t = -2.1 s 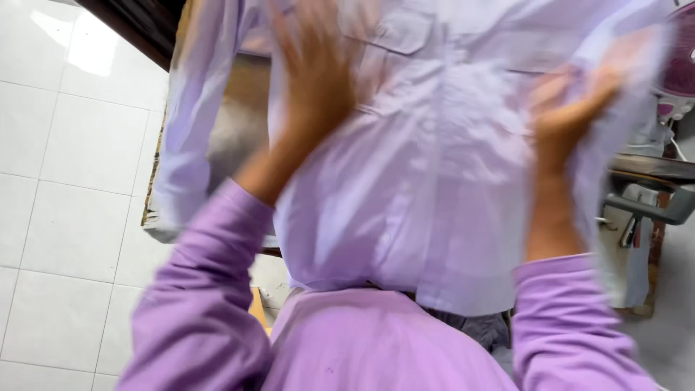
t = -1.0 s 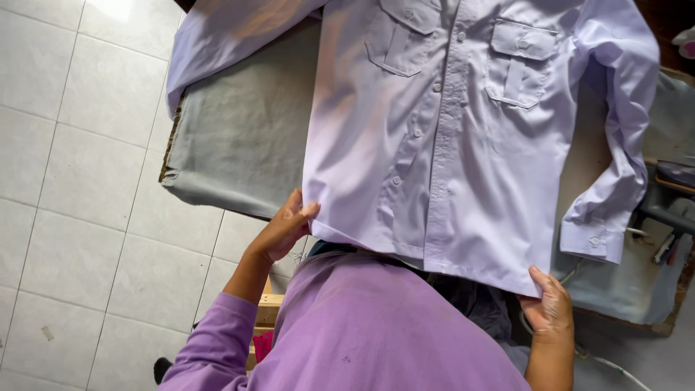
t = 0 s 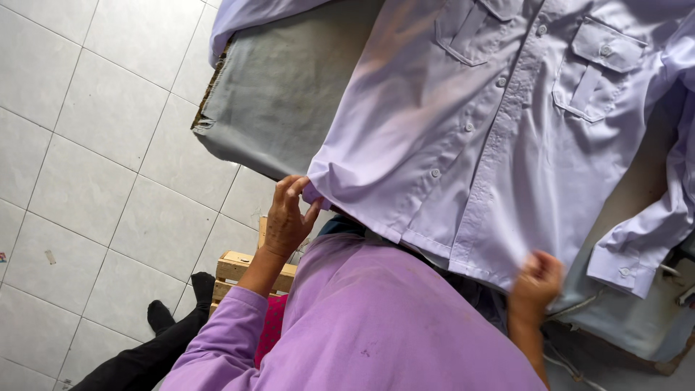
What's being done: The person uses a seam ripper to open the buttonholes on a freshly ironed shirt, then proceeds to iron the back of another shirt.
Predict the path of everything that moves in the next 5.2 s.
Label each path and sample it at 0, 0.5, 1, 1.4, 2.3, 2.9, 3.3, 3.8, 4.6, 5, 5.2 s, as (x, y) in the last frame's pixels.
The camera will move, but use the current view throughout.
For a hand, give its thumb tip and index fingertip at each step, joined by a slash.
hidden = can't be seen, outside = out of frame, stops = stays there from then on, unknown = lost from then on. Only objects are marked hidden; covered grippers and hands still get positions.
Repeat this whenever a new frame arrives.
lavender long-sleeved button shirt: (513, 87) (518, 84) (515, 89) (501, 108) (504, 108) (501, 107) (500, 110) (500, 109) (504, 105) stops
left hand: (319, 204)/(305, 185) (305, 199)/(306, 180) (297, 207)/(286, 192) (275, 231)/(269, 199) (430, 239)/(442, 231) (437, 238)/(442, 230) (503, 114)/(506, 107) (502, 113)/(497, 109) (519, 108)/(508, 103) (506, 113)/(497, 107) (504, 111)/(496, 106)
right hand: (531, 268)/(537, 262) (430, 223)/(429, 199) (543, 290)/(553, 292) (544, 301)/(570, 295) (504, 116)/(508, 114) (496, 119)/(498, 116) (498, 125)/(495, 121) (501, 123)/(500, 118) (501, 120)/(501, 120) stops

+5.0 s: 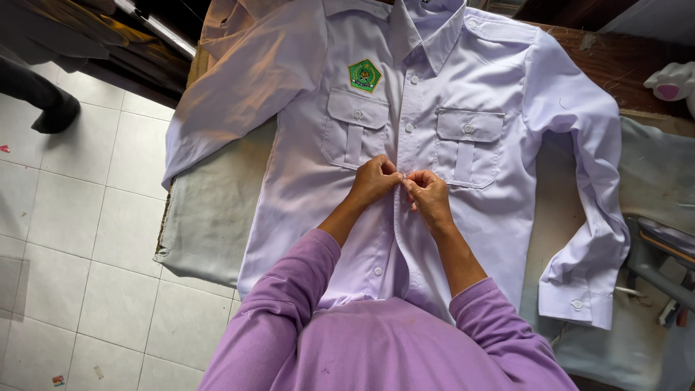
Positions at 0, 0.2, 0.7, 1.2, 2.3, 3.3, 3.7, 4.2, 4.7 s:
left hand: (405, 182)/(398, 178) (403, 181)/(397, 177) (405, 183)/(402, 171) (395, 194)/(392, 183) (387, 234)/(386, 231) (394, 231)/(395, 226) (395, 231)/(393, 225) (393, 231)/(390, 226) (391, 233)/(387, 228)
right hand: (404, 187)/(407, 187) (404, 190)/(408, 186) (410, 183)/(409, 184) (389, 227)/(406, 198) (396, 237)/(398, 236) (403, 235)/(400, 230) (396, 234)/(398, 232) stops

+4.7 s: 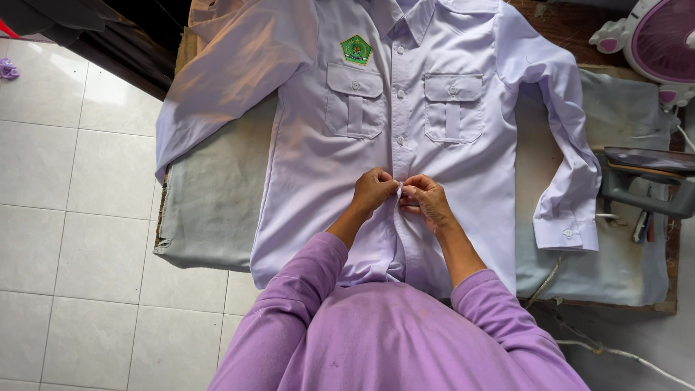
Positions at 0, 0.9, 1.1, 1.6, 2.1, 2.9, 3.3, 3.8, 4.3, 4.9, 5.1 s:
small black thread snips: (640, 226) (640, 226) (640, 226) (653, 227) (640, 261) (419, 209) (417, 206) (419, 205) (419, 203) (430, 183) (431, 182)
left hand: (399, 191)/(395, 188) (405, 191)/(400, 187) (403, 189)/(394, 182) (407, 196)/(405, 191) (413, 194)/(413, 188) (411, 199)/(410, 190) (412, 199)/(412, 190) (414, 196)/(415, 187) (414, 195)/(415, 186) (410, 200)/(419, 191) (397, 198)/(405, 185)
right hand: (403, 195)/(406, 190) (411, 198)/(415, 194) (499, 224)/(498, 222) (646, 217)/(655, 223) (632, 274)/(646, 260) (423, 200)/(407, 207) (421, 200)/(407, 208) (421, 197)/(410, 205) (421, 196)/(411, 205) (406, 191)/(422, 190) (418, 188)/(421, 190)

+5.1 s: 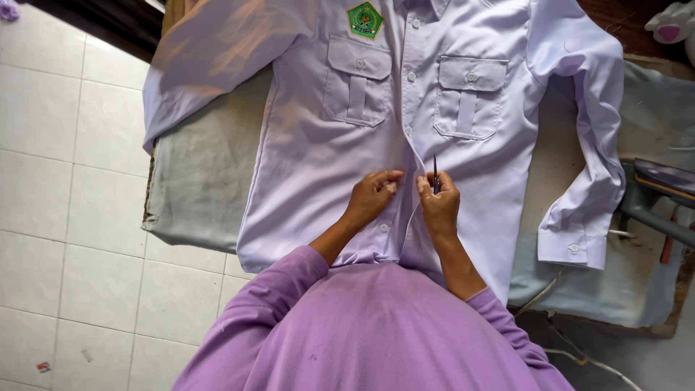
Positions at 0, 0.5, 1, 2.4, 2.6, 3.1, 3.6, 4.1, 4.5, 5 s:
small black thread snips: (435, 177) (409, 180) (414, 177) (418, 176) (416, 177) (418, 180) (413, 181) (411, 182) (403, 253) (424, 259)
left hand: (397, 192)/(406, 178) (397, 186)/(397, 184) (394, 187)/(395, 185) (391, 187)/(388, 184) (392, 186)/(389, 180) (399, 183)/(393, 173) (399, 182)/(395, 174) (396, 189)/(391, 178) (379, 279)/(373, 268) (371, 284)/(378, 281)
right hand: (420, 183)/(423, 185) (403, 190)/(406, 188) (406, 187)/(401, 188) (396, 194)/(403, 187) (395, 193)/(402, 189) (398, 190)/(404, 188) (399, 187)/(403, 187) (400, 188)/(402, 188) (401, 251)/(402, 253) (420, 261)/(424, 248)

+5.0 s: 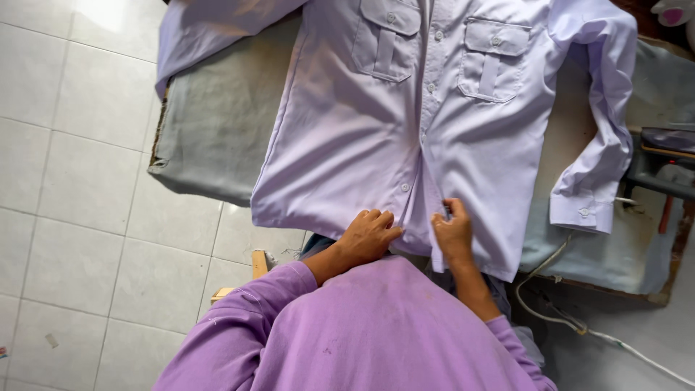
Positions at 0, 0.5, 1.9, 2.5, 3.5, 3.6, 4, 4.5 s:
small black thread snips: (447, 211) (509, 229) hidden (412, 182) (422, 183) stops
left hand: (390, 240)/(398, 237) (285, 178)/(262, 168) (411, 220)/(417, 188) (391, 192)/(395, 186) (402, 191)/(401, 189) (403, 191)/(402, 189) (404, 190)/(404, 187) (406, 186)/(402, 184)
right hand: (438, 220)/(442, 208) (495, 229)/(499, 222) (434, 246)/(437, 254) (410, 201)/(419, 191) (405, 193)/(408, 192) (406, 194)/(408, 192) (412, 195)/(411, 192) (404, 192)/(408, 193)

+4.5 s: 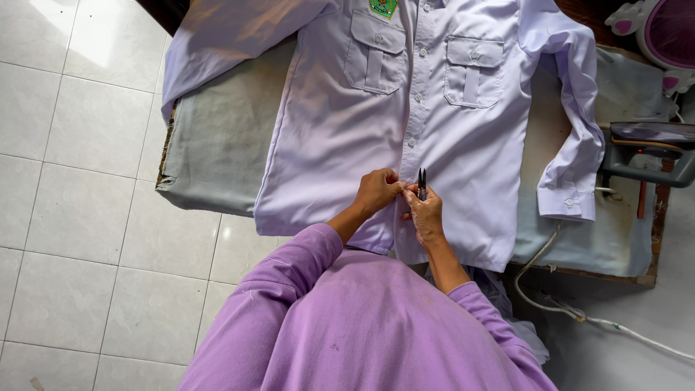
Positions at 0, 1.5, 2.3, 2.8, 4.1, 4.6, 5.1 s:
small black thread snips: (421, 186) (418, 214) (411, 210) (411, 210) (434, 194) (423, 206) (423, 193)
left hand: (406, 188)/(402, 187) (403, 195)/(397, 182) (408, 194)/(407, 184) (407, 195)/(405, 185) (411, 197)/(412, 194) (410, 199)/(416, 195) (399, 201)/(398, 194)
right hand: (404, 195)/(408, 196) (421, 205)/(406, 213) (414, 202)/(399, 215) (414, 200)/(399, 213) (419, 192)/(421, 199) (409, 205)/(421, 200) (416, 203)/(423, 195)

